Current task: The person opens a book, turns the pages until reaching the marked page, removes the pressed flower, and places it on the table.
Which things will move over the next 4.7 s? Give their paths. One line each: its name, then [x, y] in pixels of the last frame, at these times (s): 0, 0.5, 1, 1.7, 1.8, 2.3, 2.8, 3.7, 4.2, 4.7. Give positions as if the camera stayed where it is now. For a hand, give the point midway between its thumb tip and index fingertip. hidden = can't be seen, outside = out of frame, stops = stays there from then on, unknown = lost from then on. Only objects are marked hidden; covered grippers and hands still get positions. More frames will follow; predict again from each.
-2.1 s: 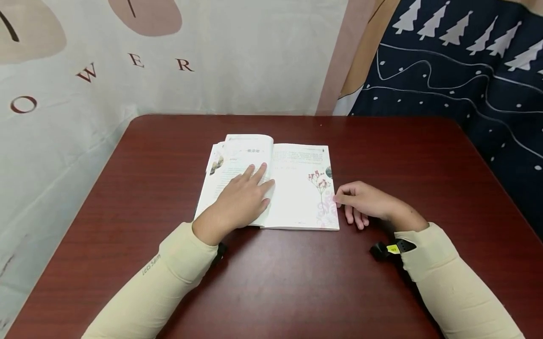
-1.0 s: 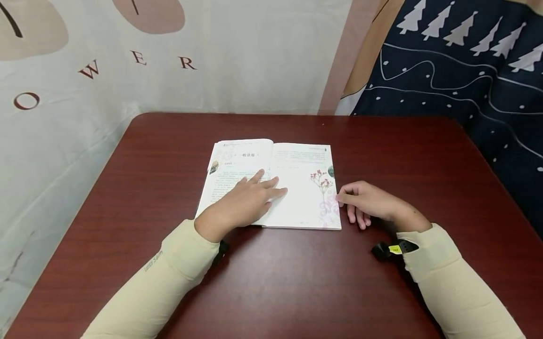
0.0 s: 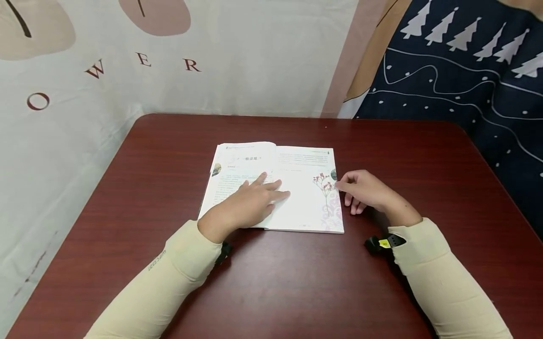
pressed pink flower sprig: [325, 187] [325, 187] [326, 187] [330, 188] [330, 188] [332, 188] [341, 181] [351, 178] stops
right hand: [329, 190] [327, 190] [328, 191] [330, 190] [330, 190] [331, 188] [337, 178] [348, 175] [351, 179] [351, 181]

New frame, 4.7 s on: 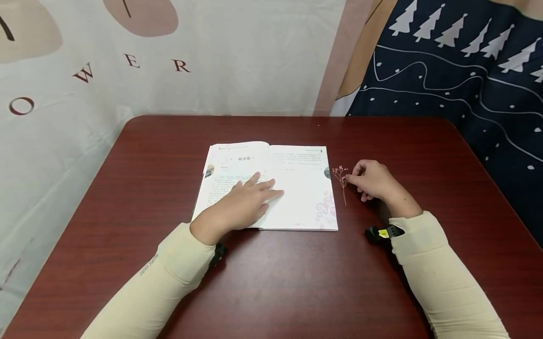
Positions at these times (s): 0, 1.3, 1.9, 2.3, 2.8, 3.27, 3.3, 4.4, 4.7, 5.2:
right hand: [344, 178] [326, 200] stops

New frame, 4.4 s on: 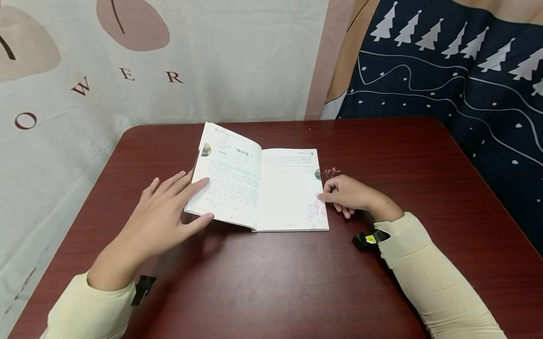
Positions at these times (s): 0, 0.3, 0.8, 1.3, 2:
book with white illustrated pages: [259, 186] [259, 185] [263, 184] [267, 183] [276, 183]
left hand: [202, 198] [204, 191] [223, 177] [238, 176] [260, 178]

